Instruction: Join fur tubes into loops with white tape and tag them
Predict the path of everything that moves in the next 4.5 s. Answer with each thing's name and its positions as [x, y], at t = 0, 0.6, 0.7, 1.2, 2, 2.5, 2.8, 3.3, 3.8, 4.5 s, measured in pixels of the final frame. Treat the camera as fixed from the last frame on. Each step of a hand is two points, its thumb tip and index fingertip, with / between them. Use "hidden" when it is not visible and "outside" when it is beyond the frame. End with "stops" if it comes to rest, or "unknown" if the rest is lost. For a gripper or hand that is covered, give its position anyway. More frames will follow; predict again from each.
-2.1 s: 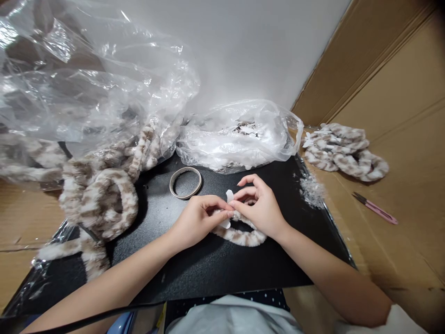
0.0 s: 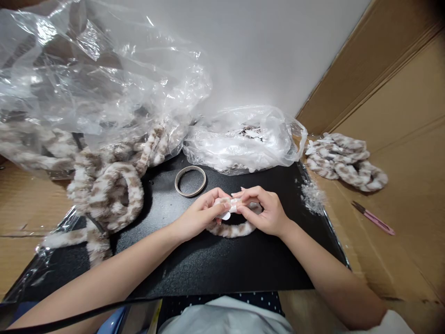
brown and white fur loop: [233, 223] [239, 223] [239, 222] [236, 221] [229, 224] [240, 209] [241, 208] [229, 214] [228, 221] [235, 227]
left hand: [234, 203]/[229, 206] [235, 210]/[238, 211] [234, 209]/[239, 210] [233, 206]/[235, 207] [236, 210]/[232, 213] [227, 210]/[234, 211] [231, 214]/[237, 215] [231, 209]/[228, 212] [232, 204]/[225, 207] [232, 210]/[230, 207]
right hand: [239, 210]/[242, 203] [236, 213]/[238, 189] [237, 213]/[238, 189] [236, 213]/[236, 191] [240, 209]/[236, 217] [247, 198]/[237, 192] [236, 201]/[238, 204] [241, 204]/[238, 208] [237, 208]/[235, 212] [235, 216]/[236, 214]

